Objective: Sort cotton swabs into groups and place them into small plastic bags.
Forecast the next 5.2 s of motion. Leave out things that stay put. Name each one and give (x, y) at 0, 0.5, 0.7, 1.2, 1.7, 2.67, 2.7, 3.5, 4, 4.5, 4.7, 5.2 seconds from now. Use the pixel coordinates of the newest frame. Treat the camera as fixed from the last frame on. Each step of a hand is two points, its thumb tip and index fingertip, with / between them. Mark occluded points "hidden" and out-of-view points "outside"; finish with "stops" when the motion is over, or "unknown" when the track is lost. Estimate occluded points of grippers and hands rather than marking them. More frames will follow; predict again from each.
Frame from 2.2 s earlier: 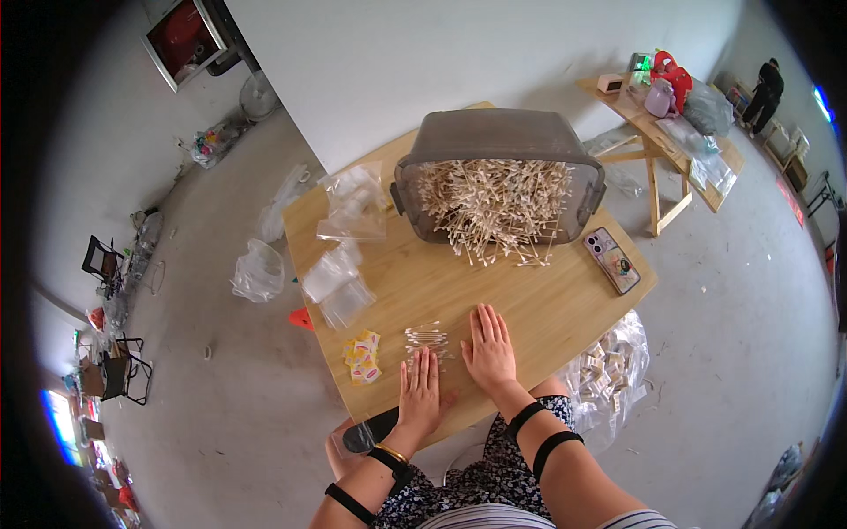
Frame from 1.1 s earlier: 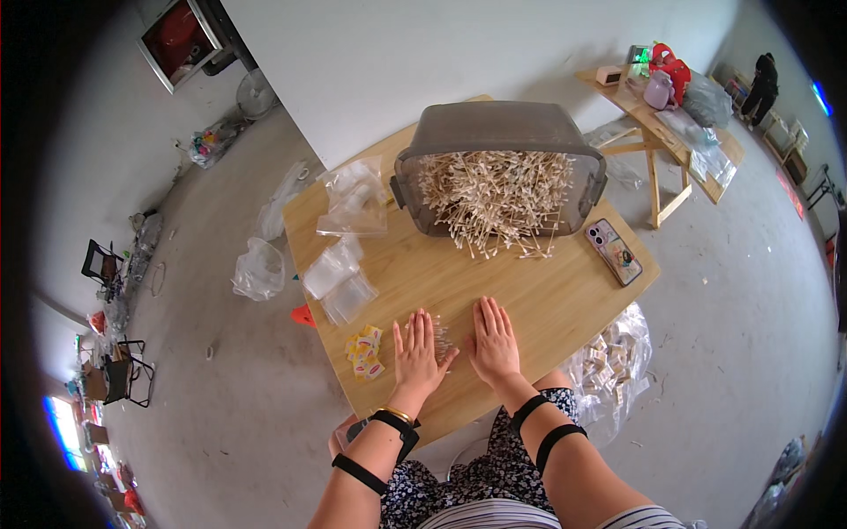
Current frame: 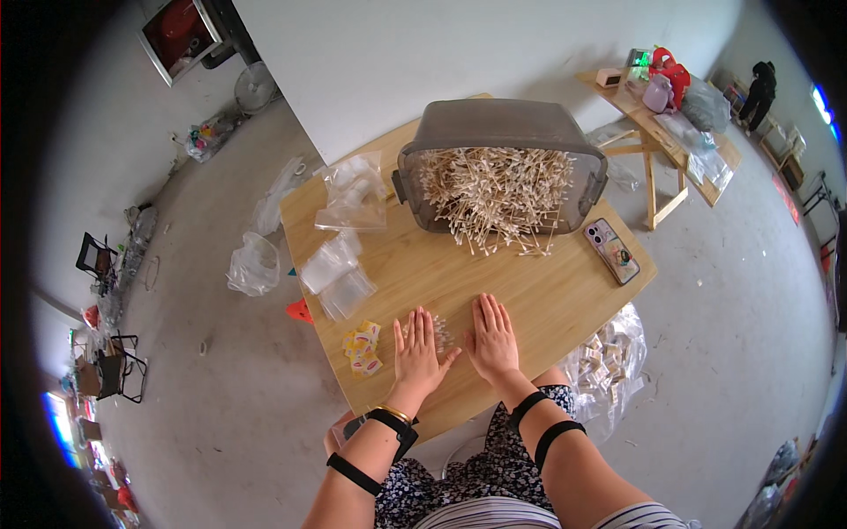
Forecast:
bunch of cotton swabs: (429, 336) (431, 340) (428, 337) (429, 344) (428, 349) (423, 350) (423, 350) (430, 348) (435, 349) (435, 355) stops
single cotton swab: hidden hidden hidden hidden (425, 330) (436, 310) stops
left hand: (458, 349)/(425, 311) (465, 365)/(438, 324) (464, 360)/(437, 319) (463, 366)/(436, 327) (443, 369)/(418, 340) (435, 364)/(400, 335) (434, 365)/(399, 336) (445, 359)/(412, 327) (449, 366)/(422, 331) (450, 370)/(425, 335) stops
right hand: (468, 332)/(479, 301) (472, 328)/(480, 299) (472, 329)/(480, 299) (473, 328)/(480, 298) (439, 322)/(435, 319) (432, 367)/(434, 326) (431, 367)/(433, 326) (433, 370)/(436, 325) (448, 376)/(463, 331) (452, 352)/(439, 332) (452, 341)/(446, 317) (463, 338)/(454, 312)

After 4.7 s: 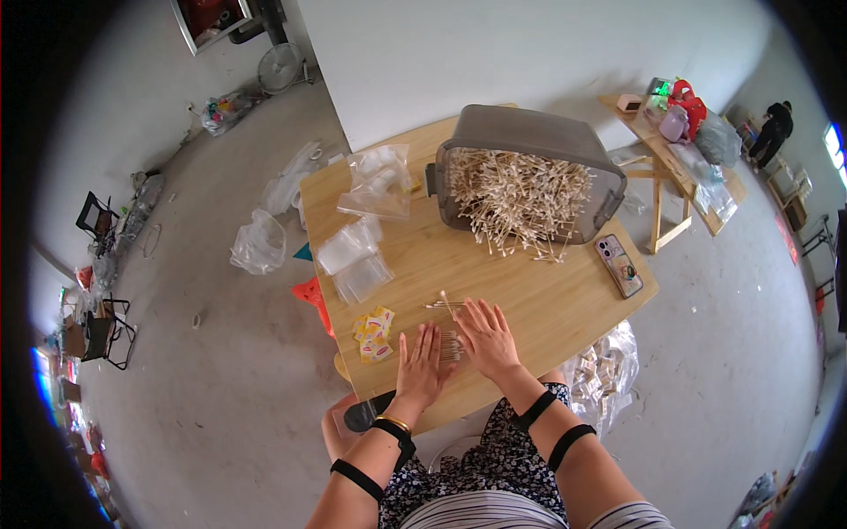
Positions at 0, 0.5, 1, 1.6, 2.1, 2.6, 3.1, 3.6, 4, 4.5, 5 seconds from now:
bunch of cotton swabs: (445, 346) (446, 351) (449, 353) (453, 356) (454, 356) (439, 355) (445, 355) (447, 356) (452, 360) (439, 363) (441, 365)
single cotton swab: (447, 304) (443, 306) (444, 309) (449, 326) stops
right hand: (462, 335)/(458, 311) (472, 333)/(466, 308) (466, 301)/(466, 300) (473, 362)/(470, 340) (463, 378)/(467, 338) (443, 378)/(455, 336) (447, 374)/(455, 333) (454, 380)/(453, 334) (458, 377)/(468, 334) (442, 382)/(455, 343) unknown

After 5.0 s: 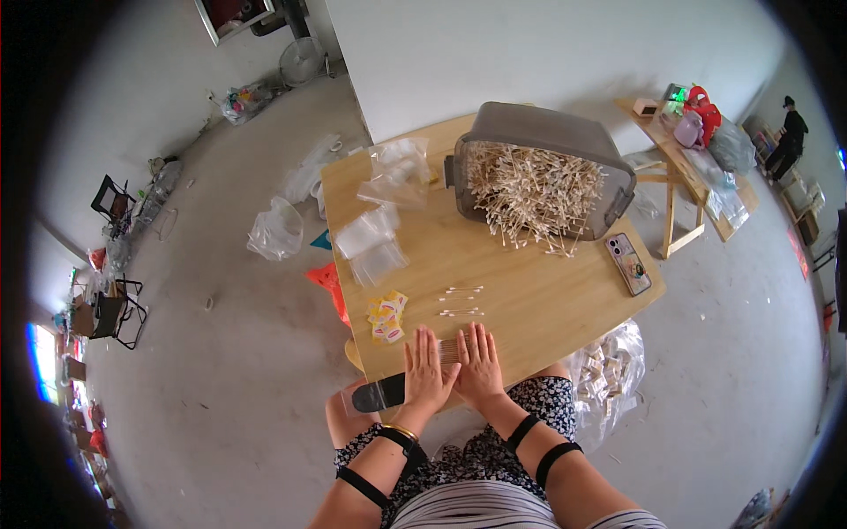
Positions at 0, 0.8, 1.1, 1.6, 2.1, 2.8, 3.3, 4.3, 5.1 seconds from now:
small yellow label card: hidden (387, 330) (385, 333) hidden hidden hidden hidden hidden (308, 445)
left hand: (461, 367)/(433, 333) (418, 341)/(396, 320) (395, 336)/(383, 328) (392, 414)/(384, 409) (356, 469)/(352, 460) (353, 499)/(344, 494) (367, 502)/(359, 496) outside/(356, 525) (318, 448)/(309, 443)

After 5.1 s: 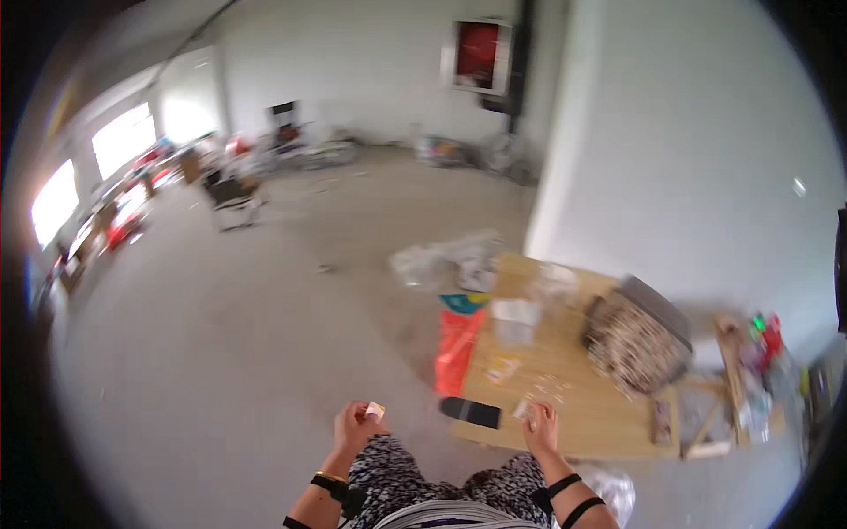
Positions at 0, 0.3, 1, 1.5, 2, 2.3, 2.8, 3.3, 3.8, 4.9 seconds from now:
small yellow label card: (376, 411) (483, 426) (513, 455) (512, 419) (531, 430) (528, 420) (527, 420) (525, 421) (527, 421) hidden
left hand: (383, 419)/(378, 411) (483, 428)/(479, 425) (512, 455)/(500, 449) (516, 423)/(510, 422) (534, 430)/(522, 428) (528, 420)/(518, 419) (507, 421)/(499, 420) (514, 410)/(514, 408) (523, 416)/(531, 410) (521, 439)/(522, 412)
right hand: (527, 423)/(536, 406) (571, 470)/(576, 462) (520, 455)/(523, 451) (525, 453)/(525, 454) (542, 439)/(537, 438) (531, 426)/(527, 427) (541, 433)/(541, 436) (534, 427)/(535, 429) (545, 440)/(547, 439) (511, 435)/(535, 414)

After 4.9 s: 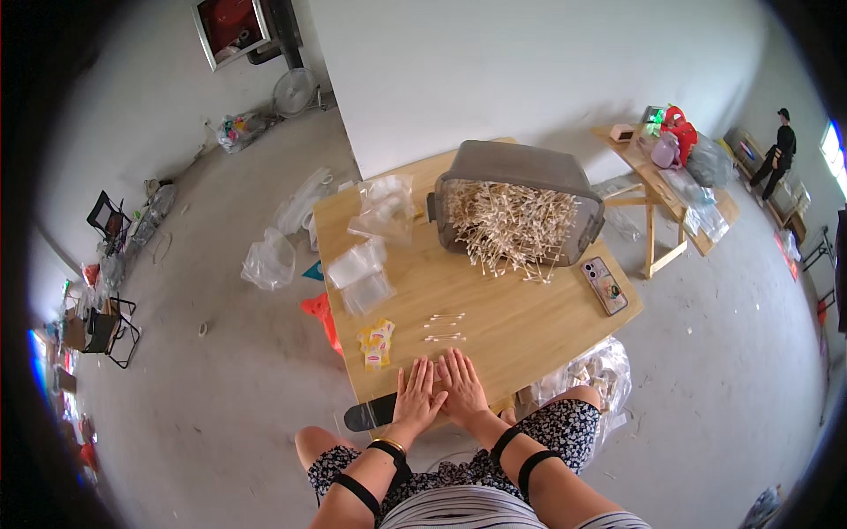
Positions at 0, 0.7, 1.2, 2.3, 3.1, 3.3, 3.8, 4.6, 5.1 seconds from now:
bunch of cotton swabs: (437, 377) (438, 374) (437, 377) hidden hidden hidden hidden (373, 415) (373, 414)
small yellow label card: hidden hidden (436, 378) hidden hidden hidden hidden (373, 415) (373, 414)
left hand: (447, 393)/(429, 362) (443, 389)/(427, 360) (374, 394)/(366, 392) (393, 401)/(386, 404) (362, 403)/(352, 393) (359, 399)/(349, 388) (356, 406)/(368, 408) (360, 401)/(368, 410) (375, 408)/(362, 402)
right hand: (435, 394)/(442, 357) (434, 395)/(439, 357) (429, 400)/(436, 362) (399, 415)/(391, 390) (365, 433)/(364, 394) (369, 426)/(370, 390) (391, 421)/(387, 390) (385, 430)/(390, 388) (396, 428)/(395, 393)

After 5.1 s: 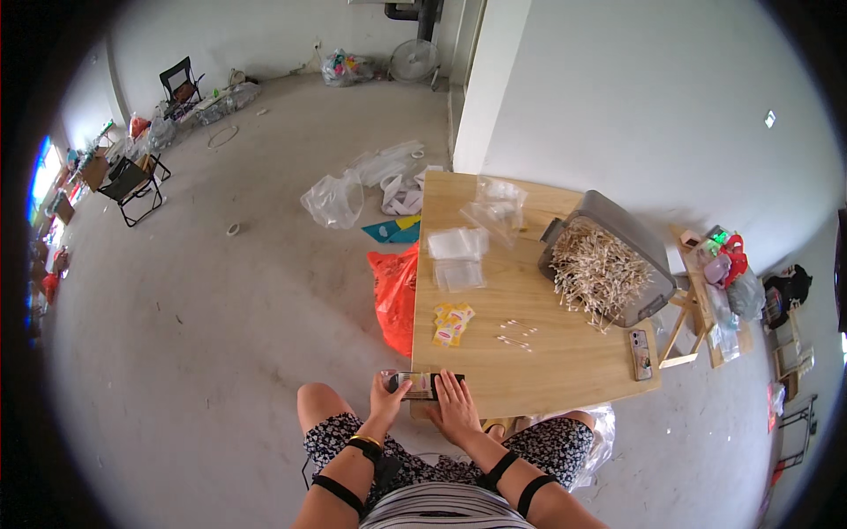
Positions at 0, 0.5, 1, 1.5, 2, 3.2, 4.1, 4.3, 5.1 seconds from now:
left hand: (410, 381)/(395, 371) (393, 379)/(363, 364) (337, 390)/(313, 370) (379, 399)/(361, 373) (375, 419)/(354, 395) (364, 430)/(345, 400) (367, 432)/(345, 402) (366, 433)/(344, 402) (359, 441)/(344, 414)
right hand: (425, 408)/(439, 375) (439, 416)/(442, 390) (480, 428)/(480, 413) (473, 431)/(477, 419) (479, 431)/(481, 414) (474, 440)/(472, 427) (476, 441)/(475, 427) (474, 441)/(473, 426) (576, 292)/(583, 283)

